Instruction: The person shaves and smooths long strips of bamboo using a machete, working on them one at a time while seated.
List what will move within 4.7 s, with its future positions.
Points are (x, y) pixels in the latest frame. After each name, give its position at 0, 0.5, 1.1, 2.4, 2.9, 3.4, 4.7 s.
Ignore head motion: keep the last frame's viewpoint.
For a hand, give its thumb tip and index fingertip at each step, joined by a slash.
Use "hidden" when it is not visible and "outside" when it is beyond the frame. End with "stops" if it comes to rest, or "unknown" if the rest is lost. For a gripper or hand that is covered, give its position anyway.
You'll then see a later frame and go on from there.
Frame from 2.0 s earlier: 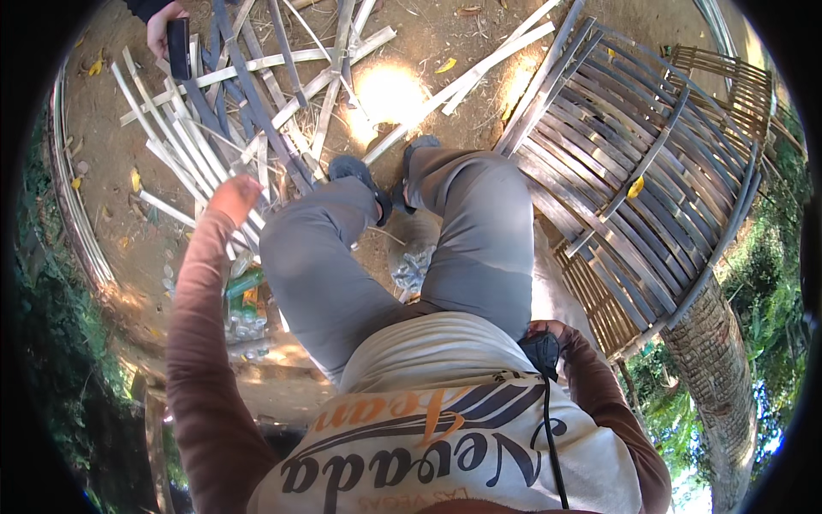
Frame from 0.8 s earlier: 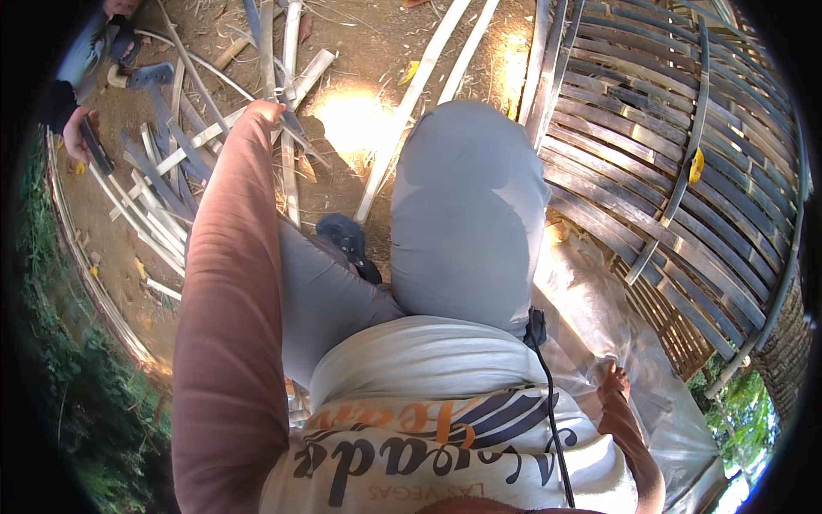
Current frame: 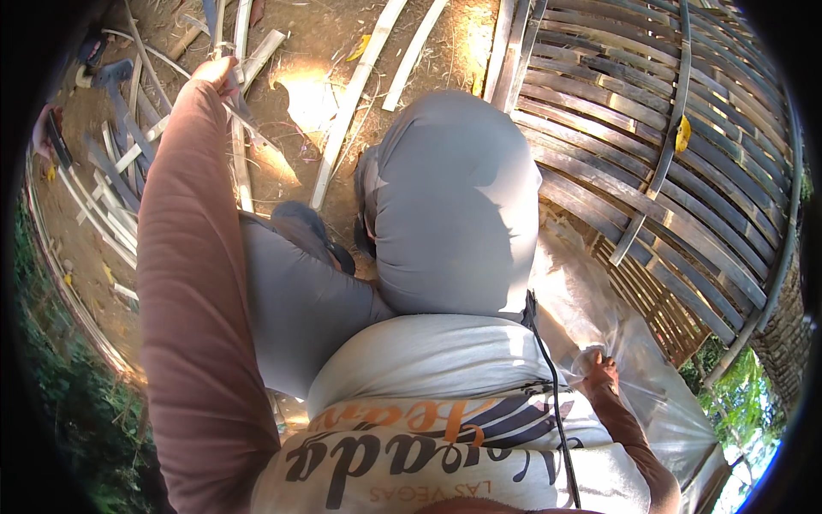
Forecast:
long pale bamboo strip: (220, 26) (207, 53) (124, 158) (252, 455) (272, 297) (354, 83) (372, 100)
left hand: (234, 57)/(231, 65) (223, 53)/(223, 65) (111, 191)/(109, 207) (193, 310)/(208, 302) (334, 336)/(332, 309) (328, 339)/(333, 346) (246, 246)/(245, 244)
right hand: (587, 380)/(599, 351) (590, 372)/(601, 344) (519, 281)/(528, 267) (477, 168)/(474, 163) (331, 160)/(326, 169) (389, 92)/(378, 119) (426, 122)/(422, 135)

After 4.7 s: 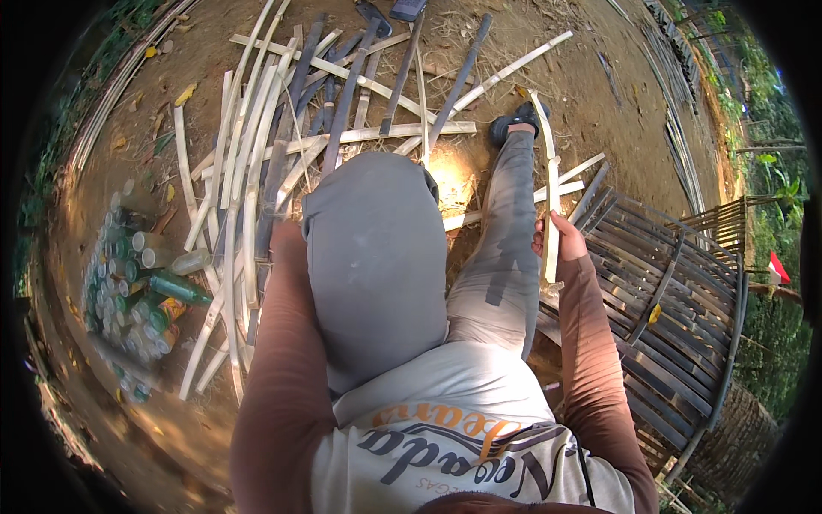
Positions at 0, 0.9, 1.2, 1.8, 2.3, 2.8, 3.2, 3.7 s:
long pale bamboo strip: (552, 180) (540, 140) (583, 75) (536, 159) (476, 223) (488, 215) (487, 203) (499, 219)
machete with wooden handle: (271, 199) (252, 170) (275, 93) (346, 132) (512, 229) (508, 223) (471, 226) (460, 195)
left hand: (298, 226)/(293, 226) (258, 173)/(250, 150) (286, 87)/(296, 70) (347, 146)/(357, 124) (502, 239)/(534, 220) (498, 237)/(521, 229) (475, 243)/(495, 235) (482, 236)/(478, 198)
right hand: (553, 211)/(544, 218) (545, 146)/(533, 154) (579, 67)/(573, 78) (537, 161)/(520, 170) (460, 237)/(452, 242) (475, 245)/(469, 220) (500, 241)/(466, 243) (459, 259)/(445, 256)

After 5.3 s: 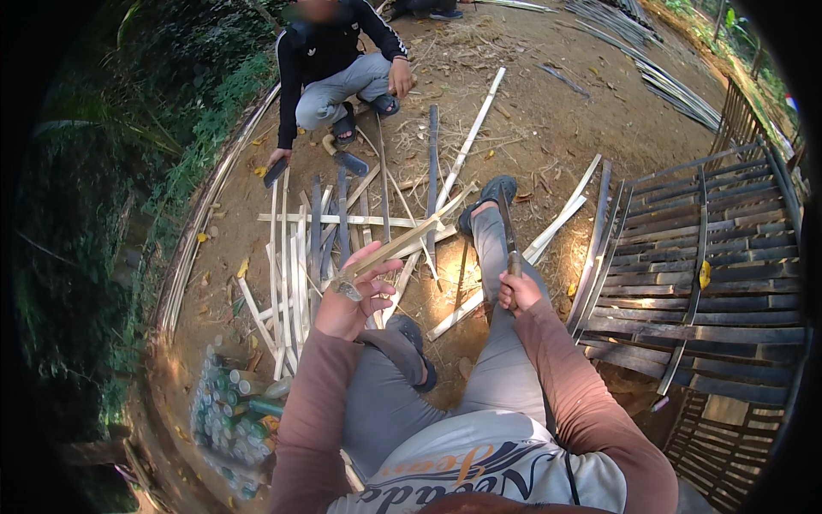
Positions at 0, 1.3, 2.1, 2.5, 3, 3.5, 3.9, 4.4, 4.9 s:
long pale bamboo strip: (401, 242) (399, 250) (400, 251) (400, 250) (397, 249) (374, 239) (383, 241) (347, 213) (344, 205)
machete with wooden handle: (509, 234) (507, 237) (508, 237) (508, 236) (509, 243) (530, 240) (549, 186) (412, 178) (376, 192)
left hand: (374, 268)/(377, 245) (363, 267)/(366, 260) (366, 272)/(371, 266) (365, 270)/(371, 265) (359, 264)/(366, 256) (348, 239)/(357, 234) (350, 238)/(357, 234) (308, 178)/(290, 161) (280, 176)/(271, 171)
right hand: (502, 276)/(504, 275) (501, 277)/(504, 275) (500, 278)/(504, 276) (500, 277)/(503, 276) (500, 279)/(504, 277) (529, 294)/(532, 294) (541, 207)/(530, 221) (415, 222)/(419, 236) (398, 239)/(408, 245)

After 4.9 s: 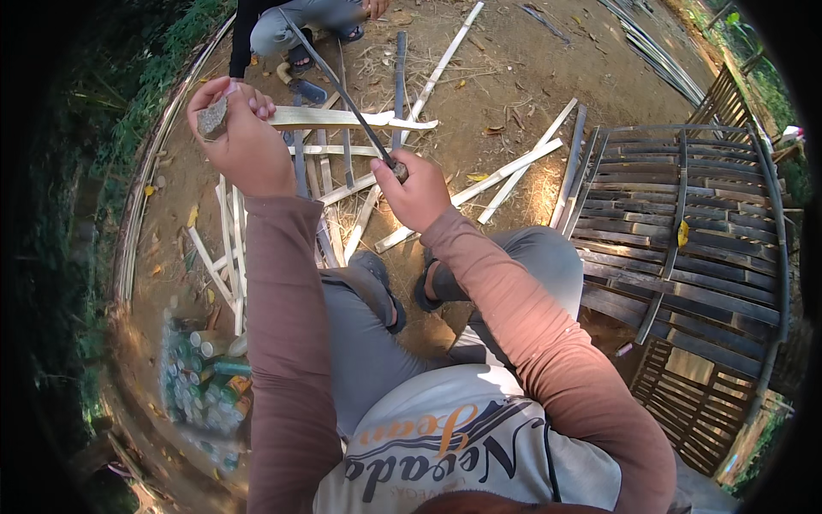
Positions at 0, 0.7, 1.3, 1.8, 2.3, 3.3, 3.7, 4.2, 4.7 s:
long pale bamboo strip: (321, 118) (336, 132) (364, 129) (341, 131) (354, 124) (343, 125) (331, 120) (323, 123) (332, 120)
machete with wooden handle: (353, 109) (347, 133) (387, 123) (342, 126) (392, 121) (381, 125) (371, 120) (340, 105) (344, 95)
left hand: (240, 85)/(229, 80) (230, 108)/(224, 105) (252, 93)/(248, 90) (236, 107)/(233, 104) (246, 99)/(244, 97) (225, 104)/(223, 105) (220, 104)/(221, 104) (215, 100)/(215, 102) (213, 102)/(218, 104)
right hand: (378, 163)/(388, 171) (372, 175)/(386, 177) (398, 169)/(405, 172) (379, 170)/(388, 170) (394, 166)/(404, 168) (394, 168)/(400, 167) (390, 163)/(400, 166) (375, 162)/(385, 163) (376, 156)/(381, 155)

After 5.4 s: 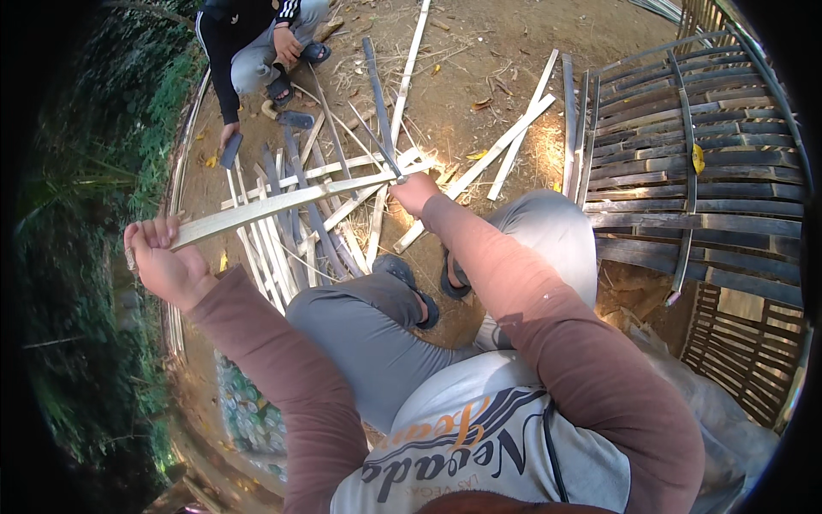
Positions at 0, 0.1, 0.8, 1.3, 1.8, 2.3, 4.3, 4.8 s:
long pale bamboo strip: (283, 202) (282, 208) (281, 208) (284, 217) (283, 217) (287, 214) (298, 211) (298, 218)
machete with wooden handle: (381, 149) (396, 161) (408, 174) (431, 186) (432, 181) (428, 185) (424, 182) (438, 191)
left hand: (138, 227)/(138, 228) (135, 232)/(133, 231) (147, 237)/(163, 243) (154, 250)/(167, 256) (156, 245)/(168, 254) (158, 244)/(170, 253) (171, 237)/(169, 232) (165, 235)/(167, 237)
right hand: (392, 192)/(400, 200) (404, 198)/(411, 208) (424, 208)/(435, 207) (435, 211)/(444, 212) (438, 207)/(445, 206) (430, 209)/(437, 207) (438, 217)/(445, 212) (436, 223)/(446, 219)

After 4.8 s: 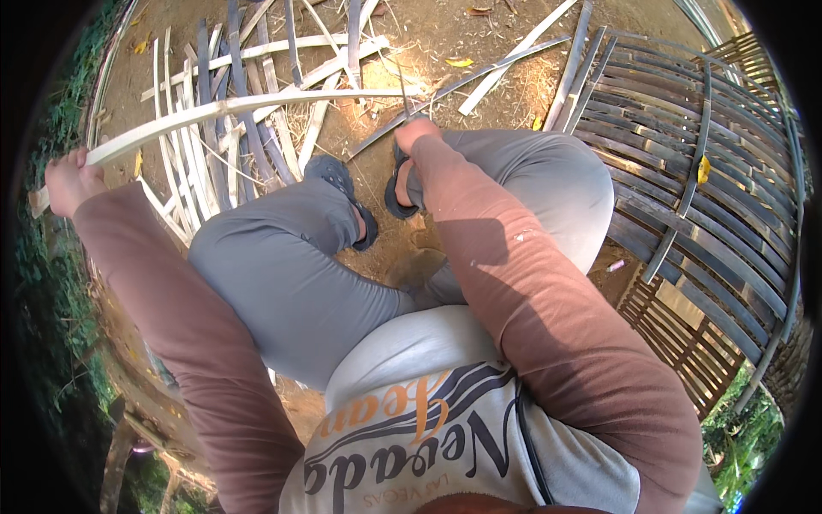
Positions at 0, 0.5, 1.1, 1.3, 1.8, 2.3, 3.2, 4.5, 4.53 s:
long pale bamboo strip: (221, 108) (224, 99) (182, 110) (161, 118) (197, 114) (210, 109) (216, 110) (184, 77) (186, 71)
machete with wooden handle: (403, 90) (381, 69) (363, 43) (252, 32) (400, 101) (405, 102) (376, 95) (348, 78) (358, 83)
right hand: (393, 127)/(405, 125) (391, 123)/(401, 122) (344, 89)/(353, 95) (262, 104)/(286, 91) (388, 142)/(397, 143) (387, 140)/(397, 139) (377, 135)/(389, 136) (358, 127)/(368, 130) (359, 128)/(370, 131)

